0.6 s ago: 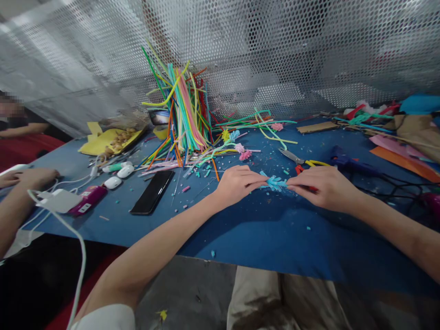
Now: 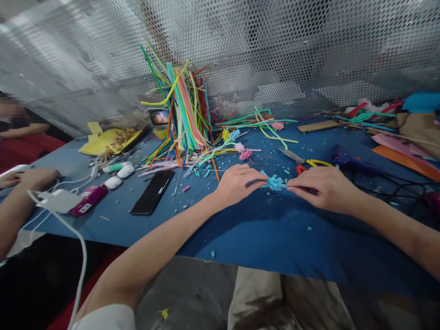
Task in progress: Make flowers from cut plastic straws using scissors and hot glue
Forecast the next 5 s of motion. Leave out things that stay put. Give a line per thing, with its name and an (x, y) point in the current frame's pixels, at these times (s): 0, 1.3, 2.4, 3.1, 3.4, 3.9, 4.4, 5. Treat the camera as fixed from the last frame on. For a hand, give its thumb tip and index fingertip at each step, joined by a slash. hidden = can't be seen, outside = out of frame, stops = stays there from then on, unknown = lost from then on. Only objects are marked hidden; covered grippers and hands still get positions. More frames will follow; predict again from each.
right hand: (293, 191)/(289, 189) (293, 189)/(289, 182) (291, 190)/(288, 189) (295, 189)/(300, 192) (294, 192)/(296, 193) (293, 192)/(295, 193) (293, 190)/(297, 192) (295, 187)/(296, 182)

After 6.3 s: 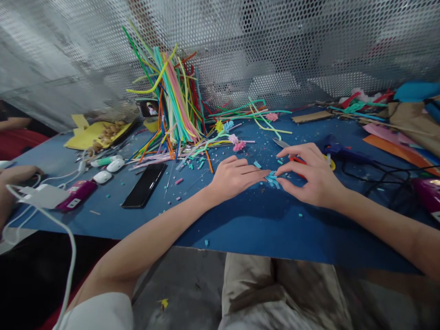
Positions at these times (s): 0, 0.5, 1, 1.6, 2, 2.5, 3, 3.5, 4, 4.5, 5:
light blue straw flower: (272, 178) (273, 177) (274, 174) (272, 169) (271, 168) (272, 172) (263, 158) (261, 155) (251, 147) (258, 158) (259, 158)
scissors with red and yellow handles: (292, 152) (292, 152) (292, 152) (292, 152) (292, 152) (292, 152) (295, 152) (295, 145) (299, 146) (287, 163) (287, 163)
left hand: (262, 179)/(269, 171) (263, 180)/(268, 171) (261, 176)/(267, 170) (259, 177)/(264, 170) (260, 174)/(261, 169) (259, 175)/(264, 169) (253, 164)/(253, 162) (249, 158)/(249, 160) (237, 151)/(239, 157) (245, 159)/(245, 164) (246, 159)/(246, 164)
right hand: (281, 179)/(280, 177) (285, 176)/(286, 175) (289, 167)/(288, 165) (284, 175)/(283, 173) (286, 170)/(283, 169) (287, 170)/(279, 166) (303, 164)/(312, 156) (302, 162)/(313, 164) (296, 168)/(300, 163) (288, 184)/(297, 178) (286, 185)/(297, 179)

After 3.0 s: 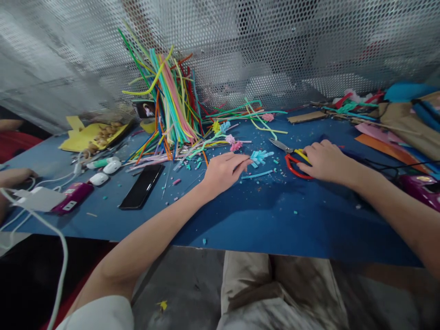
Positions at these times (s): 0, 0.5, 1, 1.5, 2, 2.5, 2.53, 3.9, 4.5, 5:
light blue straw flower: (259, 158) (257, 155) (247, 147) (254, 157) (255, 158) (254, 158) (255, 158) (251, 150) (255, 158) (255, 158)
scissors with red and yellow handles: (290, 151) (290, 145) (293, 146) (281, 162) (282, 162) (282, 163) (282, 163) (279, 156) (282, 162) (282, 161)
left hand: (249, 163)/(250, 161) (245, 157)/(245, 160) (233, 151)/(235, 157) (241, 158)/(241, 163) (242, 159)/(242, 163) (241, 159)/(242, 164) (241, 159)/(242, 164) (237, 157)/(242, 150) (241, 162)/(246, 155) (240, 162)/(245, 155)
right hand: (298, 163)/(307, 155) (297, 161)/(308, 162) (290, 166)/(294, 162) (283, 183)/(292, 176) (281, 183)/(291, 178) (279, 183)/(293, 178) (278, 183)/(293, 178) (279, 180)/(283, 177) (280, 185)/(289, 177) (279, 186)/(293, 179)

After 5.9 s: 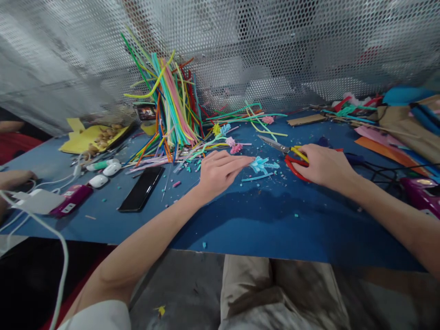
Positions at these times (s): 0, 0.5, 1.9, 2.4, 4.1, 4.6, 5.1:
light blue straw flower: (261, 165) (266, 170) (268, 180) (269, 180) (264, 167) (263, 170) (259, 162)
left hand: (243, 165)/(253, 161) (250, 171)/(260, 168) (258, 184)/(265, 176) (259, 184)/(264, 176) (252, 169)/(255, 165) (252, 170)/(256, 167) (249, 167)/(248, 164)
right hand: (291, 164)/(300, 158) (281, 178)/(280, 174) (280, 181)/(275, 180) (280, 180)/(276, 178) unknown

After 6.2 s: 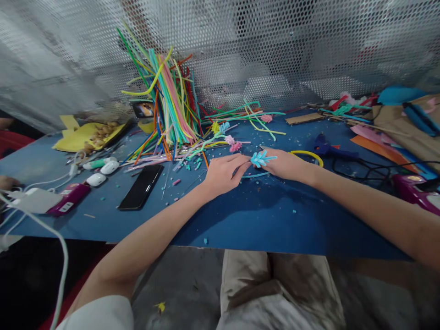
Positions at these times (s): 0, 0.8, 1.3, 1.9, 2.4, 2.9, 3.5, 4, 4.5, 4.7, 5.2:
dark blue hot glue gun: (331, 150) (331, 150) (329, 148) (354, 106) (338, 131) (313, 170) (311, 172) (310, 173) (328, 133) (331, 149) (331, 149)
right hand: (259, 164)/(257, 168) (302, 159)/(303, 161) (330, 152)/(338, 144) (344, 123)/(355, 108) unknown

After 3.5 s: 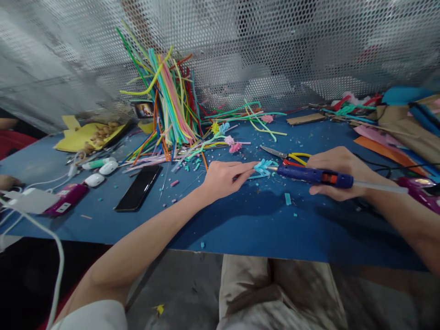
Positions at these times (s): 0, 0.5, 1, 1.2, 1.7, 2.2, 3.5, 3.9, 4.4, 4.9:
light blue straw flower: (264, 167) (264, 167) (260, 160) (258, 159) (265, 168) (267, 171) (269, 173) stops
dark blue hot glue gun: (314, 176) (313, 177) (332, 134) (334, 150) stops
small blue straw piece: (287, 199) (287, 199) (287, 199) (287, 199) (286, 200) (284, 194) (287, 169) (295, 164) (291, 161) (298, 158)
right hand: (309, 193)/(315, 183) (307, 192)/(313, 183) (320, 146)/(330, 143) (328, 152)/(341, 135) (290, 202)/(290, 202) (288, 193)/(289, 196) (297, 173)/(295, 172) (300, 165)/(310, 165) (294, 162)/(296, 160) (301, 153)/(307, 156)

